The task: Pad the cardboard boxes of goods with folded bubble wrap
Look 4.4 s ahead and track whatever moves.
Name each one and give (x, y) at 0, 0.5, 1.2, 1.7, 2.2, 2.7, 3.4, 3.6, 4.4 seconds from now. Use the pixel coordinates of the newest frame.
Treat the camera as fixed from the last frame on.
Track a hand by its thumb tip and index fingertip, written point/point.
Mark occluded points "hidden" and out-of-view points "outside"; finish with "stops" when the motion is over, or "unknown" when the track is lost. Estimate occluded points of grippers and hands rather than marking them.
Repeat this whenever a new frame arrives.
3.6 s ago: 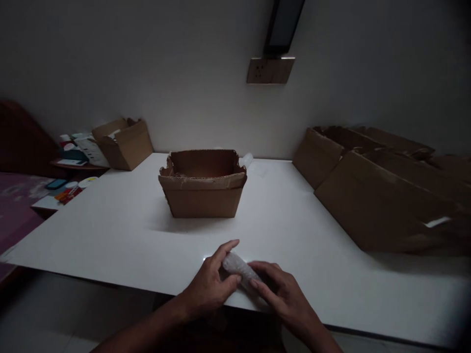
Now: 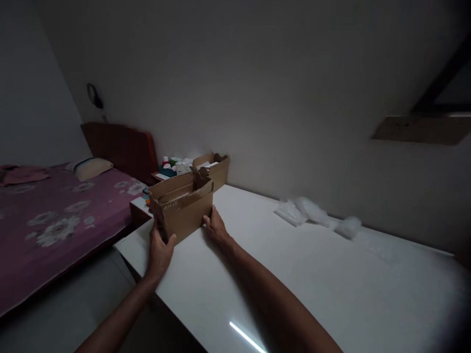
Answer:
cardboard box of red and white packets: (183, 204) (183, 190) (181, 195) stops
cardboard box of white and purple packs: hidden hidden hidden hidden hidden hidden hidden outside (349, 265)
left hand: (174, 232)/(159, 216) (179, 217)/(168, 206) (180, 225)/(173, 220) (206, 257)/(198, 239) outside/(324, 326) outside outside/(299, 298) (309, 345)/(287, 289) (292, 275)/(275, 253)

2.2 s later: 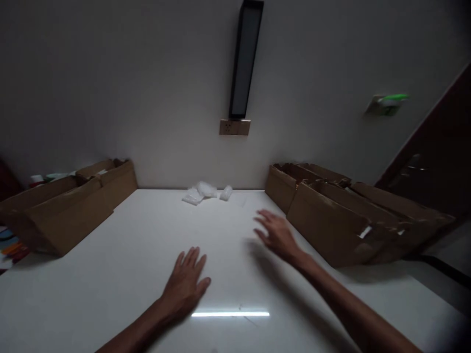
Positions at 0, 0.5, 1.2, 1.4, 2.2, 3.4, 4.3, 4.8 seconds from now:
cardboard box of white and purple packs: (330, 224) (323, 223) (233, 248) (224, 245) (198, 214) (160, 215) (164, 212) (167, 213)
curled bubble wrap piece: (207, 189) (207, 189) (207, 189) (207, 189) (207, 189) (207, 189) (225, 186) (220, 186)
left hand: (206, 279)/(206, 257) (262, 332)/(257, 289) (198, 275)/(188, 249) (186, 274)/(177, 248) (184, 236)/(176, 227) (139, 239)/(136, 226) (142, 242)/(142, 227) (144, 232)/(142, 224)
right hand: (257, 229)/(253, 222) (322, 212)/(337, 219) (263, 253)/(252, 251) (277, 262)/(276, 233) (231, 237)/(225, 223) (210, 207)/(204, 203) (216, 195)/(213, 190) (198, 204)/(195, 200)

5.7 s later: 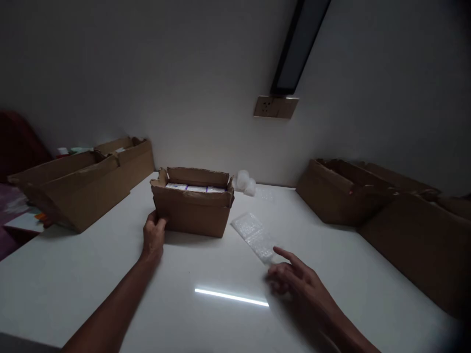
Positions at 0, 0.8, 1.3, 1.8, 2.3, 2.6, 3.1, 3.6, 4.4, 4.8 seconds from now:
cardboard box of white and purple packs: (194, 203) (222, 207) (226, 212) (225, 212) (225, 212) (225, 212) (225, 212) (225, 212) (239, 212) (245, 213)
flat bubble wrap sheet: (255, 236) (267, 239) (273, 240) (212, 293) (206, 295) (214, 292) (225, 295) (223, 296) (231, 294) (231, 294)
left hand: (166, 214)/(164, 208) (191, 229)/(189, 212) (191, 231)/(192, 221) (181, 226)/(181, 217) (191, 256)/(189, 254) (199, 294)/(194, 295) (188, 271)/(190, 267) (202, 287)/(210, 278) (206, 229)/(203, 213) (205, 232)/(206, 223)
right hand: (276, 260)/(269, 247) (253, 237)/(250, 217) (287, 260)/(279, 262) (262, 277)/(253, 271) (226, 287)/(224, 280) (231, 275)/(225, 276) (273, 293)/(265, 277) (247, 305)/(236, 283) (262, 240)/(260, 222) (272, 236)/(265, 228)

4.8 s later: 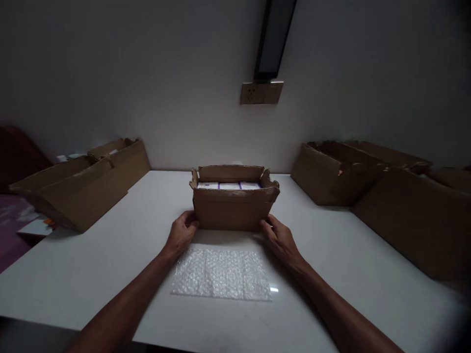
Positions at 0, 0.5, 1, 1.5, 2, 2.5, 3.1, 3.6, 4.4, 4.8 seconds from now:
flat bubble wrap sheet: (222, 274) (222, 274) (222, 274) (219, 271) (220, 262) (219, 275) (226, 269) (215, 269) (221, 201) (227, 175)
left hand: (198, 222)/(199, 213) (197, 226)/(199, 216) (206, 265)/(212, 246) (169, 275)/(174, 263) (186, 252)/(190, 244) (167, 291)/(186, 271) (188, 284)/(196, 269) (180, 272)/(181, 267) (173, 228)/(182, 216) (201, 177)/(196, 185)
right hand: (262, 220)/(256, 213) (261, 226)/(253, 217) (246, 248)/(237, 236) (271, 269)/(263, 260) (256, 258)/(251, 249) (269, 288)/(254, 271) (269, 272)/(262, 267) (253, 269)/(252, 268) (266, 226)/(254, 212) (247, 178)/(256, 187)

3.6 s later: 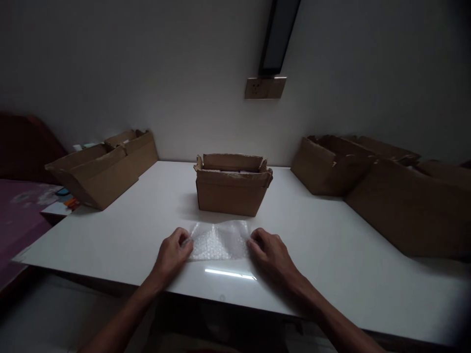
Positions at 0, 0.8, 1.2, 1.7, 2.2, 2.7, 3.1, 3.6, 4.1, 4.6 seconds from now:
cardboard box of white and purple packs: (232, 185) (232, 185) (232, 185) (232, 185) (232, 185) (232, 185) (256, 188) (180, 185) (159, 163) (151, 151)
flat bubble wrap sheet: (219, 240) (228, 179) (233, 161) (232, 173) (233, 170) (235, 171) (255, 176) (180, 175) (164, 154) (157, 144)
left hand: (190, 241)/(190, 238) (188, 199)/(196, 189) (210, 163)/(205, 169) (213, 172)/(203, 173) (226, 159)/(215, 170) (193, 181)/(190, 171) (225, 197)/(220, 179) (165, 211)/(152, 193) (163, 190)/(148, 177) (160, 177)/(151, 171)
right hand: (252, 241)/(251, 241) (264, 198)/(254, 187) (250, 164)/(257, 172) (249, 174)/(254, 180) (239, 164)/(253, 172) (273, 185)/(271, 181) (276, 200)/(277, 196) (208, 184)/(208, 177) (176, 177)/(182, 168) (167, 165)/(171, 164)

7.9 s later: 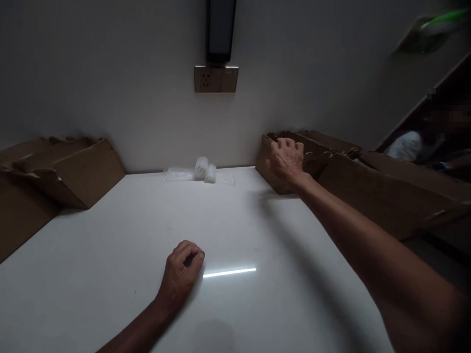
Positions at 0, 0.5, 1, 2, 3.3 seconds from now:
cardboard box of red snack bags: (286, 165) (278, 170) (253, 217) (163, 202) (180, 199)
left hand: (201, 251)/(201, 262) (204, 256)/(202, 263) (200, 258)/(190, 231) (139, 235)/(131, 224) (149, 233)/(142, 222)
right hand: (266, 158)/(268, 151) (280, 163)/(284, 161) (329, 251)/(316, 244) (203, 234)/(196, 207) (268, 212)/(263, 205)

